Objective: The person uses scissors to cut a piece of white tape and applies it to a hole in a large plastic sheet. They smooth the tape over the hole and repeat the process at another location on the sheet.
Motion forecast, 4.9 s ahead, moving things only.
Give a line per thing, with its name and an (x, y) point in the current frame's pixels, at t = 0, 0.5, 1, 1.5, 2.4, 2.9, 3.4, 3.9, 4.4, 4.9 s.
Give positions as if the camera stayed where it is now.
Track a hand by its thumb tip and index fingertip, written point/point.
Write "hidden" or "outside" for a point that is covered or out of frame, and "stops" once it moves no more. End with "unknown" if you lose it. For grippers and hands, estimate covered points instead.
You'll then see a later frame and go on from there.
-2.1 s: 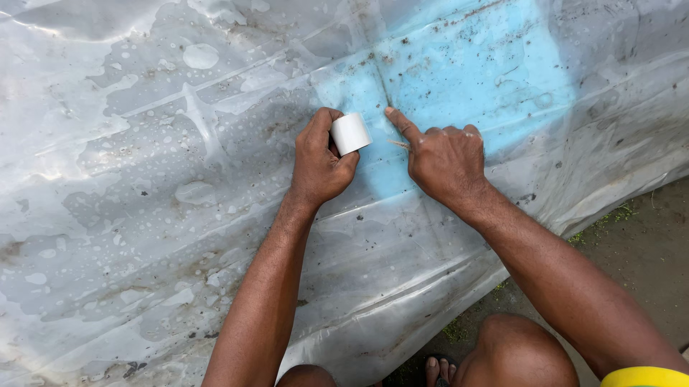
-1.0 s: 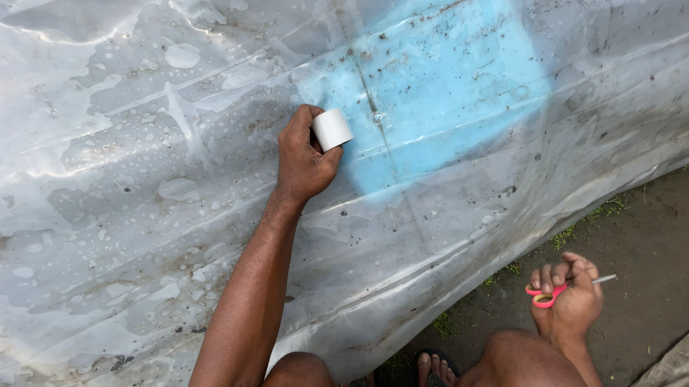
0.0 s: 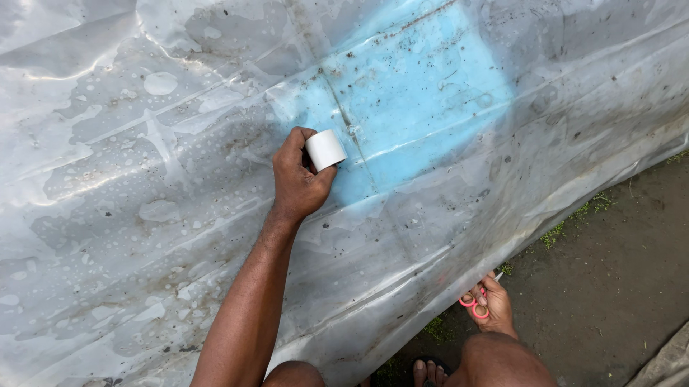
white tape roll: (325, 149) (331, 163) (345, 166) (352, 166) (357, 157) (331, 163) (324, 209) (298, 214) (80, 46) outside
pink-handled scissors: (479, 299) hidden hidden hidden outside hidden hidden hidden hidden hidden
blue plastic tray: (401, 102) (401, 102) (401, 102) (470, 155) (630, 339) (625, 309) stops
left hand: (329, 162)/(321, 145) (339, 173)/(327, 161) (355, 175)/(342, 160) (362, 174)/(348, 160) (367, 167)/(352, 149) (343, 178)/(326, 159) (329, 220)/(312, 203) (310, 224)/(290, 211) (91, 66)/(61, 30) outside
right hand: (481, 271)/(476, 264) (453, 259)/(445, 254) (447, 239)/(436, 237) (456, 253)/(442, 252) (624, 377)/(616, 378) (567, 323)/(577, 341) (367, 298)/(366, 294) (356, 349)/(364, 354) (323, 359)/(344, 377) outside

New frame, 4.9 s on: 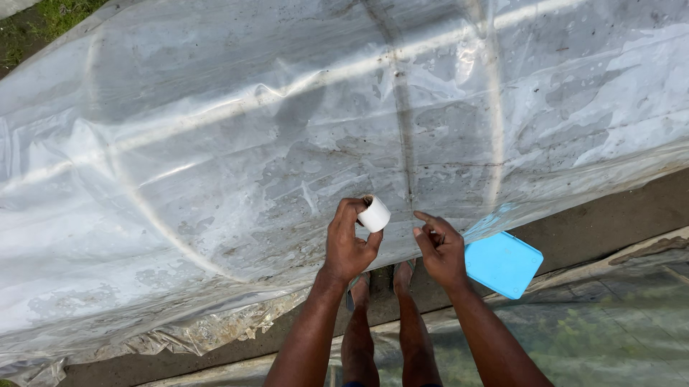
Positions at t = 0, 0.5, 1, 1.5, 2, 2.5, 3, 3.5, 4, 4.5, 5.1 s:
white tape roll: (374, 214) (378, 147) (375, 143) (374, 140) (379, 150) (387, 165) (393, 177) (390, 174) (380, 176) (383, 181) (396, 206)
pink-handled scissors: hidden hidden hidden hidden (428, 158) (431, 178) (437, 186) (437, 171) (440, 168) (432, 168) (424, 168)
left hand: (378, 226)/(369, 208) (385, 162)/(374, 138) (383, 158)/(373, 134) (385, 154)/(372, 133) (387, 162)/(378, 139) (389, 165)/(387, 154) (394, 174)/(398, 176) (399, 170)/(397, 168) (390, 172)/(382, 173) (387, 186)/(383, 184) (393, 204)/(401, 186)
right hand: (418, 232)/(417, 215) (436, 122)/(443, 82) (423, 109)/(427, 64) (414, 135)/(409, 113) (391, 144)/(391, 144) (399, 158)/(401, 167) (411, 165)/(411, 176) (408, 166)/(410, 173) (411, 169)/(414, 174) (407, 174)/(413, 173) (406, 185)/(409, 183)

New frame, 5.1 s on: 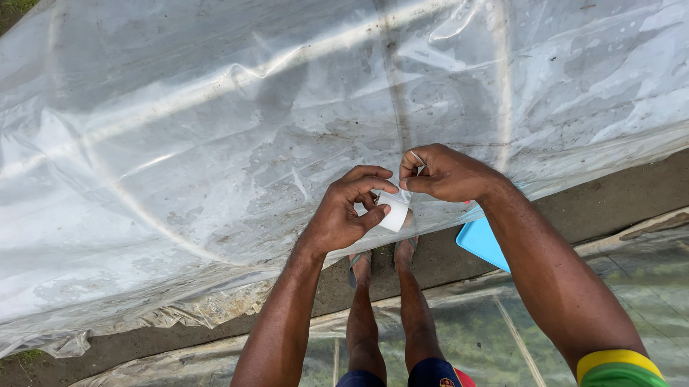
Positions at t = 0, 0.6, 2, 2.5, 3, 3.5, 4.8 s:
white tape roll: (391, 211) (390, 217) (372, 175) (379, 175) (383, 178) (385, 179) (395, 193)
pink-handled scissors: (422, 167) (415, 170) (435, 183) (431, 164) (427, 166) (428, 166) (436, 180)
left hand: (388, 211)/(396, 191) (386, 219)/(396, 196) (372, 176)/(377, 142) (377, 177)/(384, 143) (383, 180)/(389, 146) (384, 182)/(391, 148) (394, 197)/(403, 158)
right hand: (402, 186)/(405, 183) (397, 188)/(405, 189) (444, 203)/(422, 180) (449, 191)/(432, 167) (446, 189)/(428, 170) (446, 189)/(428, 172) (454, 206)/(436, 186)

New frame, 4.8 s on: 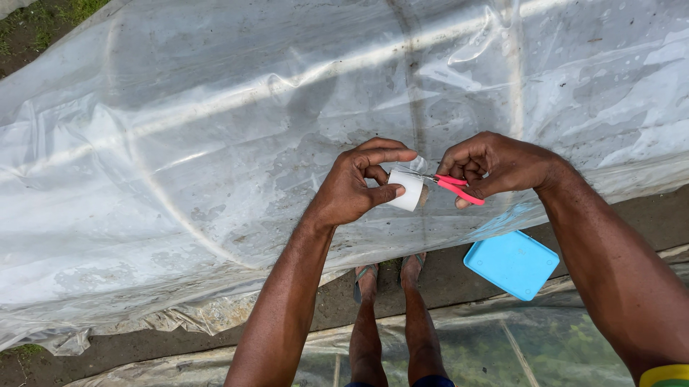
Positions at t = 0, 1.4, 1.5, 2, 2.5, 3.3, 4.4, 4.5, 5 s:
white tape roll: (406, 190) (403, 208) (402, 209) (404, 197) (401, 195) (402, 193) (399, 200) (398, 201) (366, 206)
pink-handled scissors: (444, 183) (436, 186) (436, 185) (434, 192) (424, 183) (420, 179) (420, 180) (420, 182) (426, 192)
small cut piece of translucent tape: hidden hidden hidden (403, 141) (405, 144) (409, 145) (403, 150) (403, 150) (396, 169)
left hand: (405, 194)/(415, 158) (406, 207)/(419, 163) (403, 205)/(416, 161) (400, 189)/(388, 139) (398, 190)/(396, 153) (400, 192)/(398, 152) (397, 197)/(396, 156) (397, 198)/(398, 157) (365, 208)/(385, 176)
right hand: (461, 207)/(444, 189) (453, 206)/(436, 189) (455, 207)/(438, 190) (432, 209)/(424, 187) (428, 205)/(414, 182) (416, 202)/(406, 172) (421, 200)/(413, 181) (422, 200)/(414, 181) (434, 211)/(425, 195)

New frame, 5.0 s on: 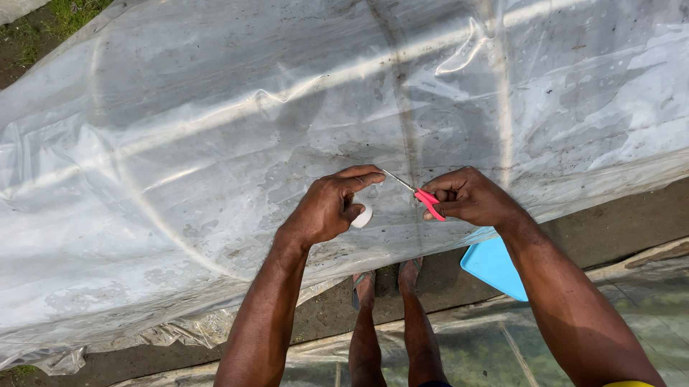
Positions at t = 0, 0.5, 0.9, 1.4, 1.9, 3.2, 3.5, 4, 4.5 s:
white tape roll: (361, 214) (351, 207) (355, 204) (356, 205) (357, 209) (352, 217) (350, 219) (351, 221) (350, 226)
pink-handled scissors: (421, 197) (424, 137) (407, 108) (406, 103) (404, 106) (415, 120) (423, 130) (426, 128) (424, 116)
small cut piece of translucent tape: (390, 175) (405, 115) (392, 83) (393, 78) (394, 76) (400, 81) (407, 86) (413, 87) (413, 78)
left hand: (359, 216)/(379, 183) (351, 206)/(357, 170) (355, 203)/(356, 168) (356, 204)/(357, 170) (356, 209)/(358, 175) (351, 216)/(352, 184) (351, 218)/(350, 186) (350, 221)/(350, 187) (350, 225)/(349, 191)
right hand: (429, 216)/(420, 201) (433, 150)/(432, 131) (414, 122)/(418, 109) (409, 119)/(417, 108) (400, 123)/(419, 101) (411, 136)/(418, 102) (418, 146)/(430, 115) (427, 143)/(441, 122) (420, 131)/(438, 113)

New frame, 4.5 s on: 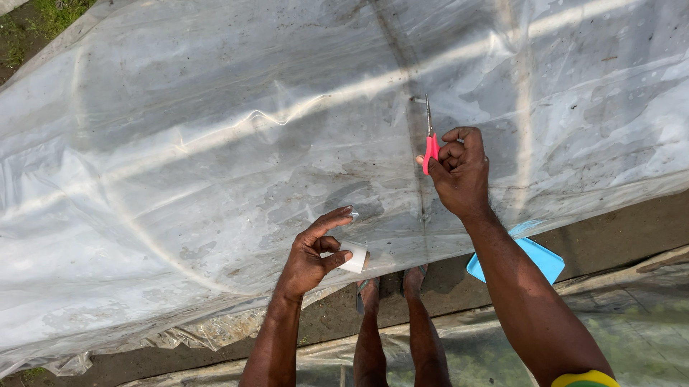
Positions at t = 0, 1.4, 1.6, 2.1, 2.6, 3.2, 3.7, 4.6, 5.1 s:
pink-handled scissors: (431, 141) (418, 142) (421, 140) (424, 133) (419, 135) (417, 143) (413, 147) (431, 145) (412, 129)
small cut piece of translucent tape: (420, 100) (417, 97) (417, 98) (414, 87) (414, 90) (416, 91) (417, 94) (410, 88) (410, 88)
right hand: (426, 156)/(446, 138) (412, 157)/(432, 141) (414, 156)/(434, 140) (415, 148)/(436, 133) (412, 149)/(430, 135) (411, 158)/(429, 146) (406, 161)/(422, 148) (427, 162)/(427, 137) (409, 131)/(421, 85)

